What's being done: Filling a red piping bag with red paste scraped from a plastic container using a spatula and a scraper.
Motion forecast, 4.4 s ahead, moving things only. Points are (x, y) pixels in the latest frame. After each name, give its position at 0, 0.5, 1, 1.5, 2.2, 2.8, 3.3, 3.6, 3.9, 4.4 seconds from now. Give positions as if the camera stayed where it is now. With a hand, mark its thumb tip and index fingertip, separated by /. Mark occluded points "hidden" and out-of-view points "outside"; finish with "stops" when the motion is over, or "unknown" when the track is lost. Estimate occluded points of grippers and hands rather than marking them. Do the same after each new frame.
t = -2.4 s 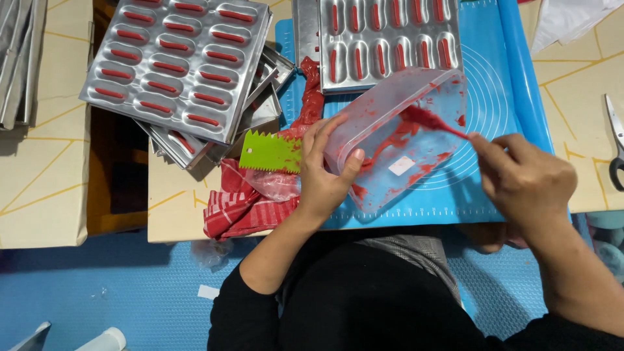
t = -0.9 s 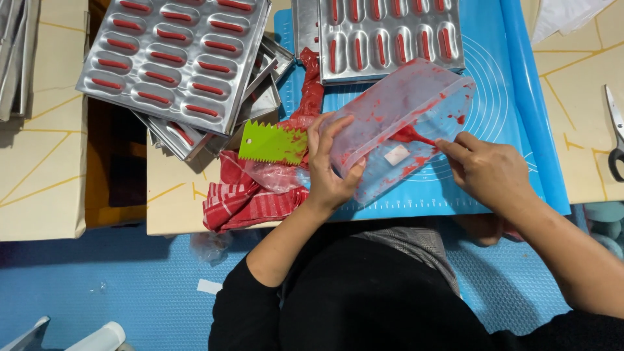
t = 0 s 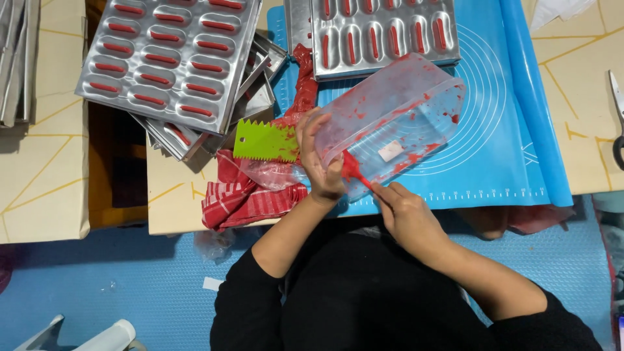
clear plastic container: (390, 127) (406, 133) (438, 115) (438, 115) (438, 115) (438, 115) (438, 115) (438, 115) (439, 119) (447, 119)
red spatula: (365, 180) (399, 166) (437, 154) (328, 160) (324, 171) (327, 173) (457, 131) (502, 107) (497, 93) (480, 105)
left hand: (344, 158)/(331, 115) (348, 135)/(343, 104) (304, 142)/(291, 131) (268, 188)/(240, 172) (262, 142)/(258, 137) (259, 141)/(256, 139) (262, 152)/(239, 130) (363, 147)/(346, 111) (376, 138)/(355, 111) (397, 144)/(359, 105)
right hand: (378, 195)/(370, 190) (418, 187)/(413, 174) (451, 190)/(450, 166) (351, 176)/(340, 163) (353, 181)/(337, 176) (351, 186)/(337, 177) (486, 161)/(482, 139) (553, 129)/(544, 112) (528, 109)/(530, 109) (515, 118)/(517, 118)

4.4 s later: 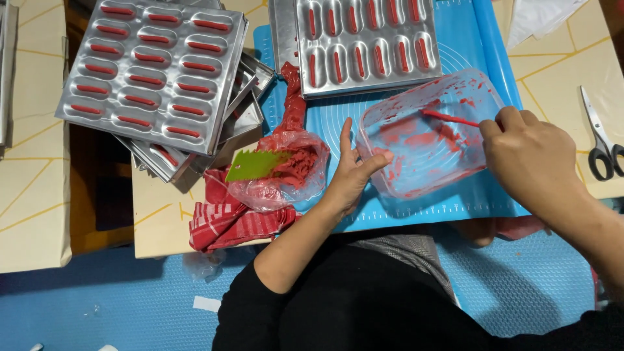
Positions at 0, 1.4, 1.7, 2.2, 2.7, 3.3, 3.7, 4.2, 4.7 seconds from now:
clear plastic container: (434, 134) (423, 183) (417, 185) (412, 163) (416, 172) (414, 161) (415, 165) (411, 145) (421, 149)
red spatula: (465, 121) (398, 127) (380, 136) (411, 161) (387, 137) (406, 129) (386, 151) (430, 133) (406, 132)
left hand: (385, 160)/(348, 120) (361, 173)/(361, 131) (352, 153)/(364, 128) (338, 141)/(346, 119) (348, 139)/(350, 117) (347, 139)/(344, 111) (347, 142)/(345, 113) (347, 140)/(339, 108) (359, 145)/(352, 108)
right hand: (499, 134)/(502, 134) (449, 113)/(464, 124) (417, 128)/(440, 156) (450, 170)/(441, 154) (413, 131)/(414, 140) (443, 137)/(431, 131) (419, 154)/(409, 152) (463, 151)/(456, 134) (432, 147)/(426, 129)

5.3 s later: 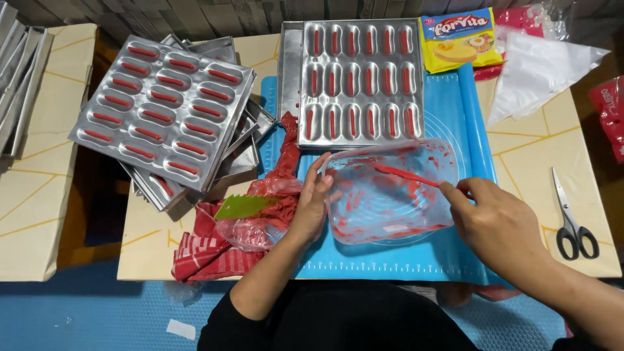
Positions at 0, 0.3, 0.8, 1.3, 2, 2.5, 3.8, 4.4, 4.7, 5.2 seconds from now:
clear plastic container: (394, 191) (399, 191) (403, 206) (397, 192) (396, 194) (388, 182) (386, 184) (386, 181) (387, 187) (403, 212)
red spatula: (425, 181) (411, 170) (378, 189) (401, 198) (369, 216) (371, 236) (436, 229) (400, 243) (448, 186) (457, 211)
left hand: (333, 174)/(330, 151) (344, 183)/(340, 154) (349, 190)/(350, 160) (338, 189)/(336, 150) (338, 186)/(330, 150) (334, 180)/(321, 150) (346, 196)/(325, 155) (346, 196)/(326, 156) (348, 197)/(328, 158) (350, 239)/(326, 203)
right hand: (457, 201)/(445, 188) (440, 188)/(431, 179) (407, 196)/(397, 192) (442, 213)/(424, 195) (396, 223)/(387, 222) (392, 248)/(378, 239) (450, 272)/(454, 235) (425, 269)/(413, 247) (476, 220)/(469, 193) (482, 230)/(488, 219)

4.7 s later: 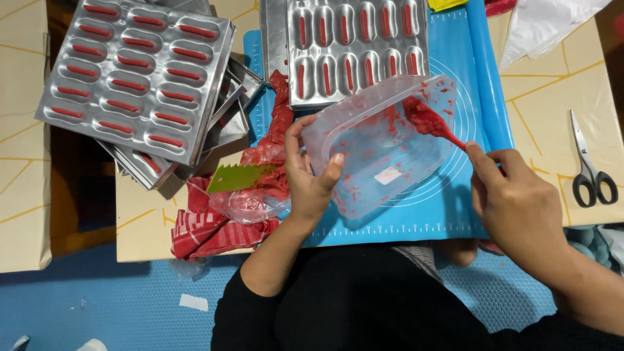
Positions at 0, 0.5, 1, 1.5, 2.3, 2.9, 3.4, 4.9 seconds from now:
clear plastic container: (383, 144) (402, 169) (419, 187) (417, 187) (415, 180) (428, 179) (418, 177) (419, 173)
red spatula: (450, 137) (460, 163) (446, 159) (428, 161) (393, 170) (445, 193) (460, 187) (384, 183)
left hand: (339, 160)/(314, 117) (345, 204)/(318, 166) (349, 159)/(336, 127) (364, 145)/(374, 127) (345, 147)/(354, 130) (386, 129)/(385, 123) (343, 155)/(343, 136) (343, 149)/(346, 128)
right hand: (482, 172)/(475, 143) (487, 182)/(495, 170) (480, 189)/(471, 159) (452, 198)/(454, 183) (421, 188)/(407, 176) (483, 239)/(470, 195) (494, 215)/(500, 204) (405, 186)/(399, 189)

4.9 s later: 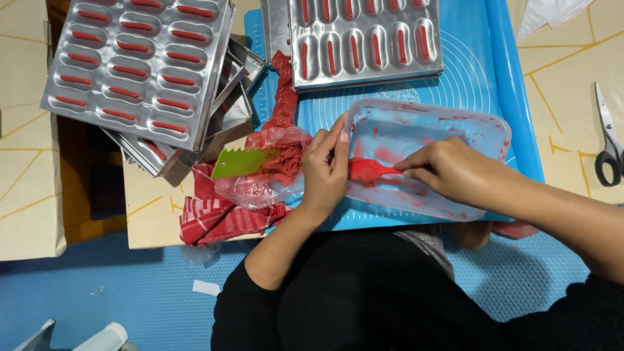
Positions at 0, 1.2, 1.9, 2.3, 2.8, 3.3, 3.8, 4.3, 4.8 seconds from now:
clear plastic container: (425, 159) (424, 143) stops
red spatula: (388, 171) (406, 184) (284, 174) (306, 191) (317, 192) (298, 180) (294, 194) (315, 195) (437, 134)
green serrated scraper: (242, 162) (234, 167) (265, 185) (260, 185) (256, 187) (256, 192) (254, 198) (239, 183) (232, 172)
left hand: (343, 137)/(346, 114) (227, 172)/(190, 142) (260, 203)/(261, 197) (253, 201)/(256, 196) (247, 202)/(249, 196) (253, 210)/(258, 203) (254, 207)/(257, 201) (236, 188)/(236, 182) (257, 199)/(242, 185)
right hand: (410, 174)/(405, 177) (427, 212)/(419, 187) (316, 199)/(294, 179) (342, 215)/(317, 197) (346, 215)/(326, 195) (340, 198)/(314, 178) (331, 212)/(306, 195) (358, 214)/(330, 197) (476, 159)/(473, 135)

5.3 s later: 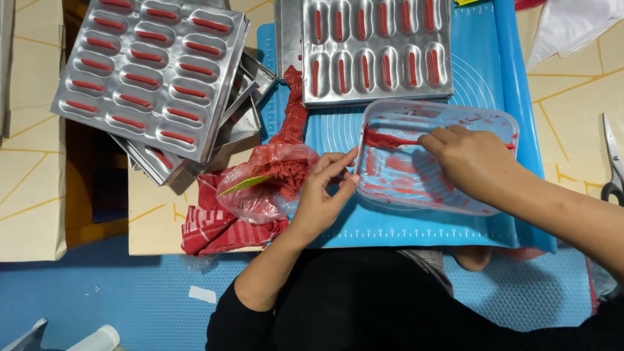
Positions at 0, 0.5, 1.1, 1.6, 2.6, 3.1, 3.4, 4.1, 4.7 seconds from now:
clear plastic container: (436, 158) (431, 155) (434, 167) (434, 162) (429, 162) (423, 164) (414, 154) (414, 163) (409, 162)
red spatula: (409, 142) (420, 136) (391, 161) (420, 140) (418, 150) (404, 182) (428, 152) (401, 141) (408, 164)
left hand: (358, 181)/(359, 150) (354, 175)/(355, 146) (350, 174)/(351, 145) (357, 177)/(348, 138) (361, 141)/(365, 111) (345, 158)/(345, 129) (352, 176)/(342, 126) (352, 176)/(337, 123) (349, 175)/(333, 122)
right hand: (446, 159)/(426, 140) (464, 144)/(442, 126) (418, 161)/(415, 164) (452, 156)/(436, 134) (449, 170)/(434, 147) (440, 198)/(418, 176) (463, 176)/(449, 148) (437, 160)/(419, 138) (447, 184)/(426, 161)

